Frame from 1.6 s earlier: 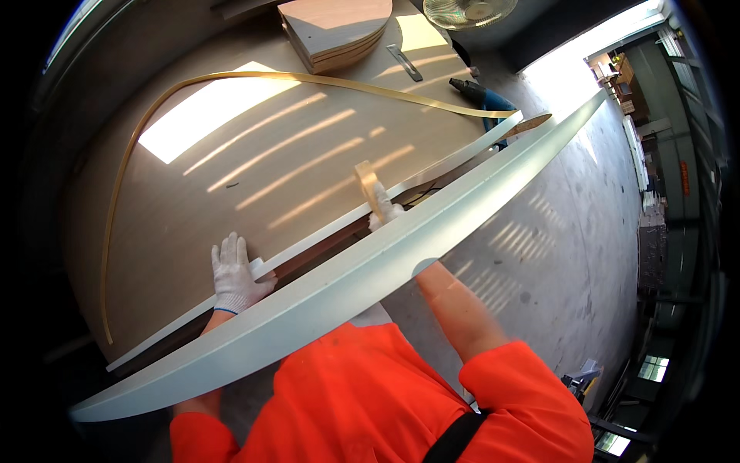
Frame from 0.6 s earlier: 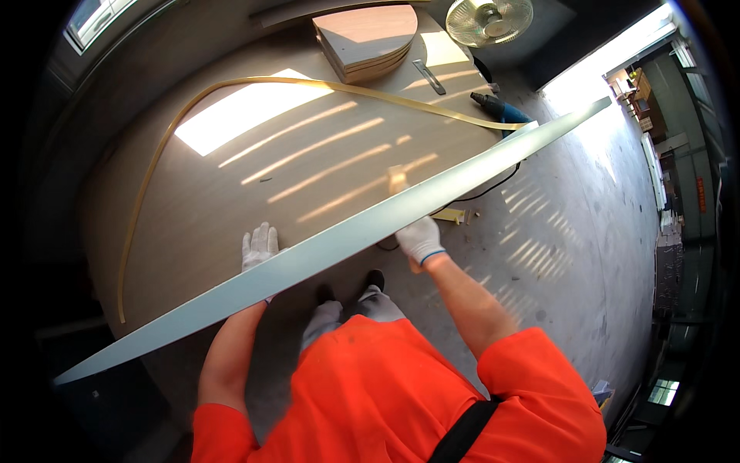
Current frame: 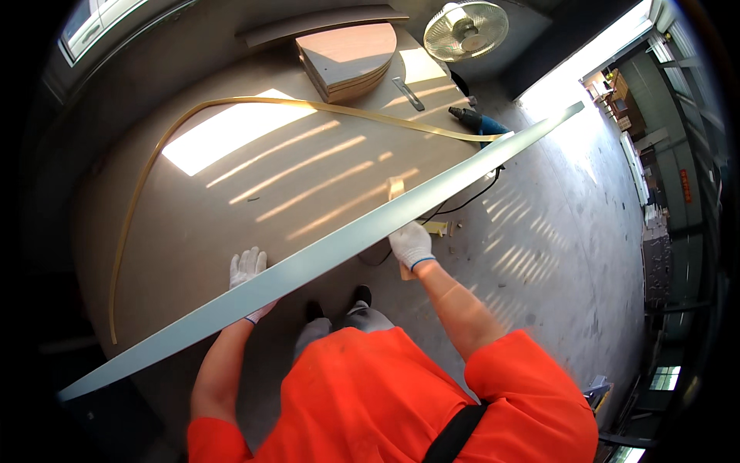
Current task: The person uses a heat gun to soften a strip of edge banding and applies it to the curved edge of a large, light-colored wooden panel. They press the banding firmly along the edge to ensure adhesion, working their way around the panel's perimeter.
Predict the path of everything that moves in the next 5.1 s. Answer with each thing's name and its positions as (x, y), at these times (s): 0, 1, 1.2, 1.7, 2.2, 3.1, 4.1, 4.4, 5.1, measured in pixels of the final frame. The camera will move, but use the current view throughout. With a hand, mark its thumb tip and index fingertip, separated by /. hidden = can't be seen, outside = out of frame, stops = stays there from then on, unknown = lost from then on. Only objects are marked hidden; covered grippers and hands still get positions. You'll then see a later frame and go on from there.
long edge banding strip: (289, 102) (289, 102) (366, 108) (449, 23) (394, 25) (265, 32) outside outside (165, 104)
small wooden block: (401, 228) (365, 154) stops
left hand: (278, 280)/(264, 268) (382, 213)/(368, 211) (385, 212)/(371, 208) (477, 147)/(450, 118) (441, 96)/(442, 97) (421, 159)/(426, 159) (367, 164)/(380, 162) (382, 164)/(394, 161) (341, 190)/(335, 182)
right hand: (391, 226)/(401, 199) (510, 149)/(495, 155) (508, 111)/(496, 110) (503, 66)/(492, 59) (507, 68)/(482, 62) (399, 69)/(391, 48) outside outside (488, 161)/(495, 157)

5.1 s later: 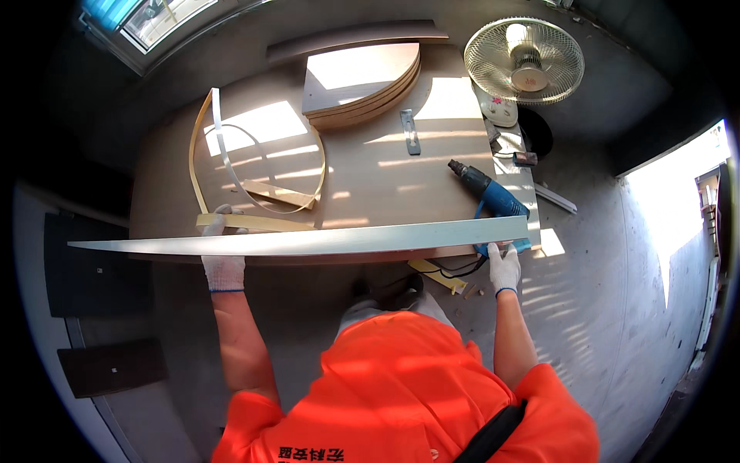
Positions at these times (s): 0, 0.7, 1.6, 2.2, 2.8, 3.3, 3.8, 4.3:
blue heat gun: (495, 197) (507, 318) (406, 268) (391, 261) (396, 262) (402, 264) (400, 271) (391, 266)
long edge banding strip: (215, 93) (188, 118) (227, 103) (218, 103) (215, 105) (221, 102) (220, 95) (210, 105)
left hand: (216, 216)/(224, 208) (213, 224)/(217, 217) (199, 225)/(212, 217) (198, 225)/(212, 219) (197, 222)/(210, 220) stops
right hand: (491, 245)/(512, 244) (482, 336)/(493, 331) (417, 300)/(435, 289) (402, 295)/(419, 282) (406, 292)/(424, 283) (407, 297)/(421, 285) (409, 301)/(414, 288) (397, 295)/(401, 282)

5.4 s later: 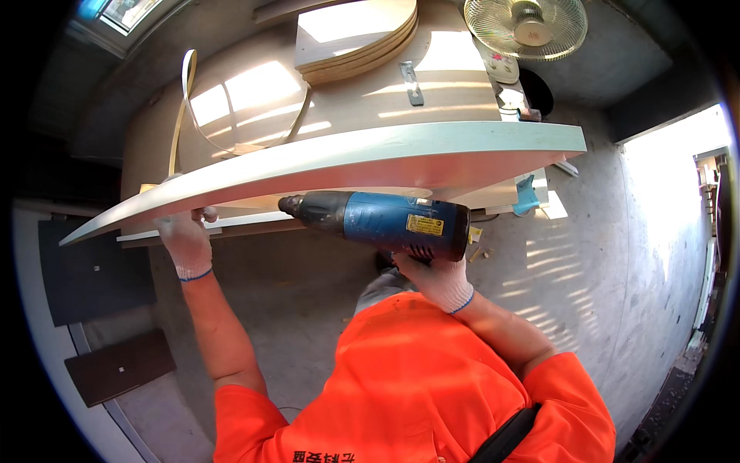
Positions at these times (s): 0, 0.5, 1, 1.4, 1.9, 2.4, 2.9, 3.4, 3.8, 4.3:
blue heat gun: (387, 221) (393, 220) (378, 216) (386, 217) (397, 219) (394, 217) (373, 218) (388, 217) (388, 218) (369, 215)
long edge banding strip: (191, 54) (185, 56) (183, 56) (179, 57) (176, 58) (174, 57) (170, 55) (158, 67) (159, 65) (164, 56)
right hand: (396, 255)/(400, 236) (405, 252)/(407, 239) (392, 252)/(392, 233) (400, 253)/(401, 235) (409, 249)/(415, 233) (408, 252)/(412, 238) (383, 256)/(387, 233) (402, 252)/(408, 233) (403, 251)/(408, 233) (383, 254)/(385, 229)

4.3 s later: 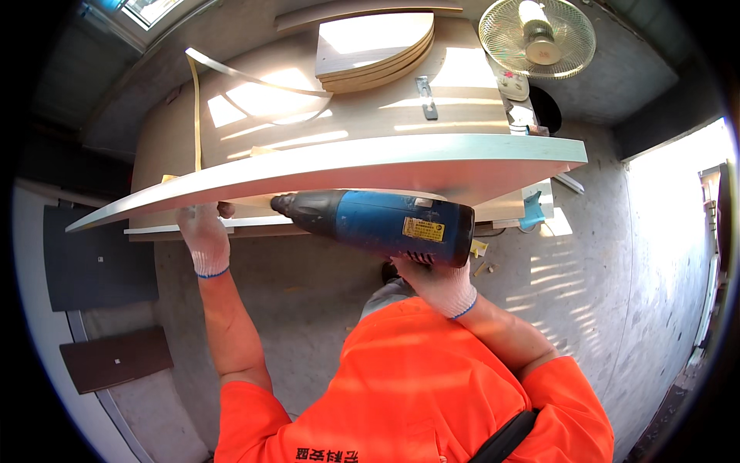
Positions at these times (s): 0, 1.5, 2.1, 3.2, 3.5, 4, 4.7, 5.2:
blue heat gun: (385, 222) (405, 226) (400, 225) (406, 226) (394, 225) (417, 230) stops
long edge banding strip: (192, 54) (212, 68) stops
left hand: (206, 185)/(211, 183) (211, 187)/(217, 188) (211, 188)/(219, 189) (216, 185)/(221, 188) (219, 185)/(230, 184) (223, 185)/(233, 189) (220, 185)/(228, 193) (226, 184)/(237, 196)
right hand: (397, 259)/(401, 236) (417, 257)/(423, 244) (412, 261)/(417, 240) (418, 261)/(423, 245) (403, 259)/(408, 238) (427, 264)/(434, 248) (424, 255)/(432, 242) (426, 262)/(431, 246)

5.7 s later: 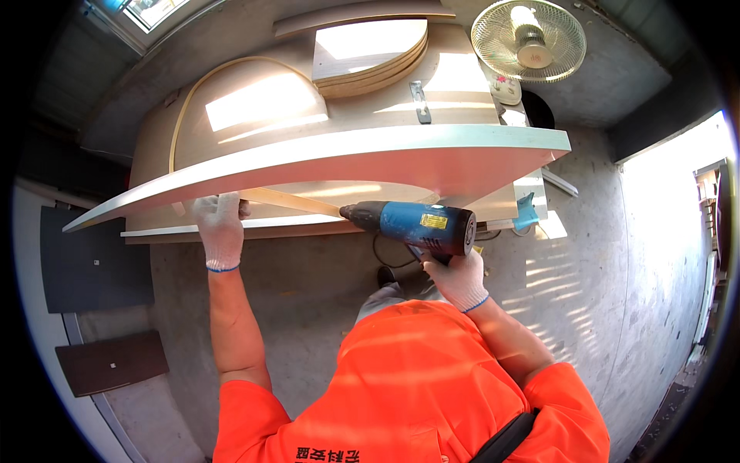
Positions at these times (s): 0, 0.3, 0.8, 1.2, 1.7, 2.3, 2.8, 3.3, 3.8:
blue heat gun: (414, 223) (405, 220) (405, 218) (418, 221) (417, 226) (402, 223) stops
long edge banding strip: (212, 71) (212, 71) (202, 74) (202, 74) (212, 71) (228, 67) stops
left hand: (232, 183)/(242, 193) (237, 185)/(247, 194) (245, 183)/(255, 196) (255, 178)/(263, 183) (214, 182)/(217, 183) (195, 183)/(193, 186) stops
right hand: (426, 258)/(431, 245) (419, 255)/(421, 240) (419, 255)/(424, 238) (431, 255)/(437, 239) (429, 259)/(436, 244) (413, 252)/(424, 237) (411, 253)/(422, 235) (409, 253)/(420, 235) (404, 255)/(415, 237)

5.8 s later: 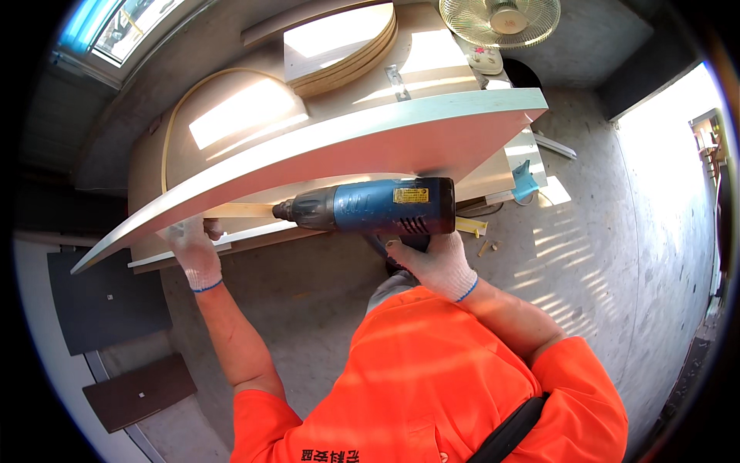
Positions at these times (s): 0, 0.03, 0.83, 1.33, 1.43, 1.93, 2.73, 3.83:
blue heat gun: (376, 206) (375, 206) (397, 212) (390, 210) (385, 209) (397, 212) (387, 208) (368, 207)
left hand: (195, 201)/(185, 199) (195, 200)/(186, 198) (197, 206)/(207, 205) (202, 204)/(210, 203) stops
right hand: (393, 248)/(398, 220) (393, 248)/(398, 219) (411, 246)/(419, 227) (408, 248)/(410, 230) (404, 247)/(405, 230) (413, 249)/(418, 229) (405, 245)/(406, 227) (387, 245)/(389, 223)

